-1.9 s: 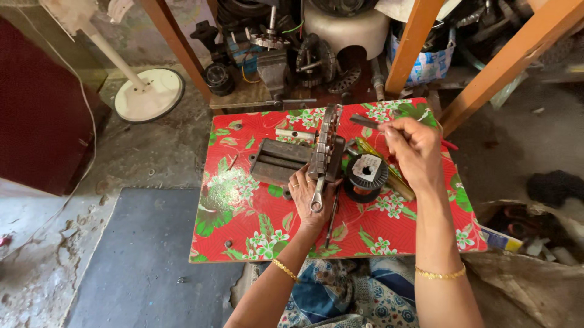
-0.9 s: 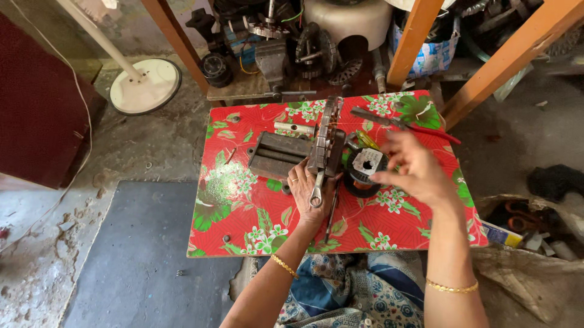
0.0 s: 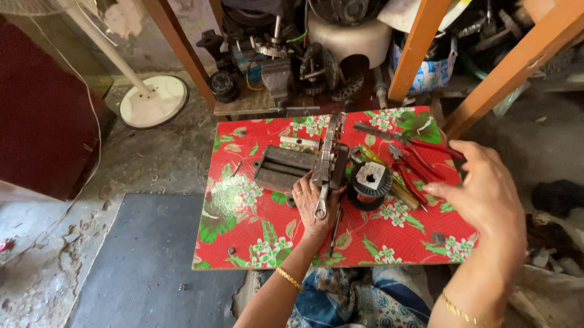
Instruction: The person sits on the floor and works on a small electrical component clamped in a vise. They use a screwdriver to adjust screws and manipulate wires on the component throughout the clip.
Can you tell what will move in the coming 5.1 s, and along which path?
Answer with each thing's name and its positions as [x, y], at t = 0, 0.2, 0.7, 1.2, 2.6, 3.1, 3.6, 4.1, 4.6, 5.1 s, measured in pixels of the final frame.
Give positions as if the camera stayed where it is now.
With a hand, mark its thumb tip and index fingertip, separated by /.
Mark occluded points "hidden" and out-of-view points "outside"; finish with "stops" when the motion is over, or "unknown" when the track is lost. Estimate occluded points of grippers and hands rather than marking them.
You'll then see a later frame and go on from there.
thin copper wire: hidden hidden [357, 150] [350, 162] [338, 147] [339, 146] [347, 182] [330, 166] [326, 161] [323, 159]
left hand: [345, 187]/[317, 176] [342, 187]/[317, 174] [341, 189]/[316, 174] [306, 173]/[306, 161] [319, 153]/[322, 143] [318, 157]/[316, 146] [342, 190]/[344, 175] [326, 170]/[327, 170] [316, 153]/[317, 153] [304, 149]/[305, 150]
right hand: [430, 179]/[455, 136] [387, 160]/[399, 135] [364, 149]/[364, 144] [358, 166]/[360, 164] [343, 150]/[348, 141] [344, 147]/[350, 151] [354, 185]/[354, 186] [339, 173]/[336, 163] [337, 174]/[338, 161] [337, 169]/[339, 160]

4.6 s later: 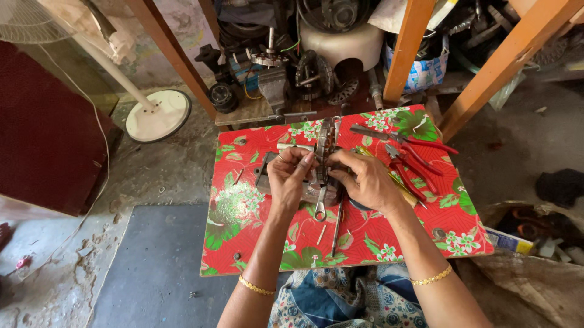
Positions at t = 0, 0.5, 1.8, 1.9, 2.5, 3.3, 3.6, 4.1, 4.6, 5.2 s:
thin copper wire: [321, 161] [318, 159] [367, 172] [360, 178] [330, 164] [325, 157] [322, 155] [336, 148] [345, 149] [354, 134]
left hand: [311, 154]/[312, 155] [299, 151]/[301, 152] [315, 153]/[309, 148] [340, 169]/[348, 158] [325, 168]/[327, 167] [310, 148]/[309, 151] [307, 146]/[307, 150] [312, 144]/[313, 148] [315, 146]/[315, 147] [325, 158]/[312, 145]
right hand: [332, 173]/[332, 161] [332, 169]/[334, 159] [372, 173]/[377, 174] [367, 182]/[369, 184] [335, 170]/[331, 166] [337, 160]/[340, 161] [335, 159]/[339, 163] [344, 151]/[350, 159] [357, 152]/[361, 156] [370, 149]/[367, 138]

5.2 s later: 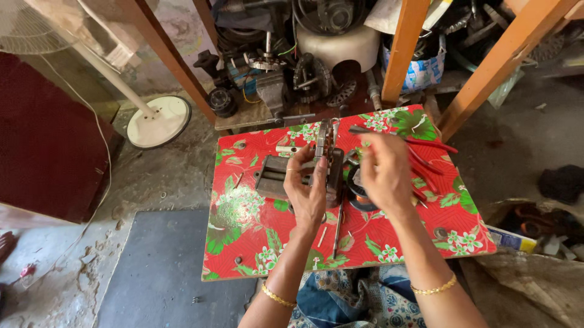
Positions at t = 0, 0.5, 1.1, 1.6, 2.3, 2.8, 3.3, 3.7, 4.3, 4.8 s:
thin copper wire: [351, 137] [336, 154] [332, 165] [328, 175] [322, 167] [326, 165] [331, 164] [327, 132] [326, 142] [318, 143]
left hand: [322, 160]/[310, 148] [330, 172]/[317, 153] [333, 174]/[321, 159] [329, 167]/[316, 150] [328, 173]/[316, 150] [326, 170]/[314, 151] [328, 167]/[314, 150] [327, 167]/[316, 151] [327, 167]/[315, 152] [331, 171]/[314, 153]
right hand: [367, 151]/[364, 140] [341, 156]/[346, 160] [307, 156]/[312, 157] [338, 177]/[345, 181] [329, 170]/[335, 146] [332, 166]/[338, 172] [341, 167]/[343, 172] [333, 132]/[338, 140] [332, 145]/[331, 134] [318, 142]/[328, 147]

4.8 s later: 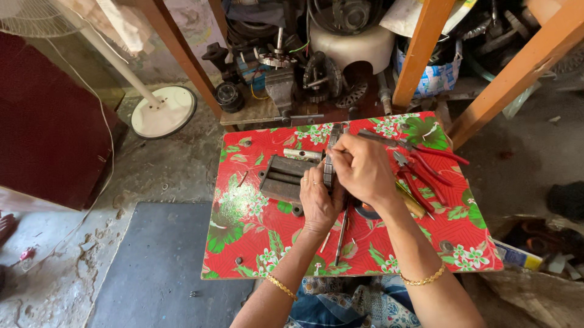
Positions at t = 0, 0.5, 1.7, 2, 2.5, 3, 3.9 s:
thin copper wire: [329, 151] [343, 171] [340, 165] [339, 163] [315, 161] [336, 182] hidden
right hand: [330, 150]/[340, 156] [349, 173]/[361, 175] [368, 164]/[368, 146] [341, 161]/[345, 160] [317, 159]/[323, 161] [346, 185]/[350, 188] [394, 184]/[399, 182]

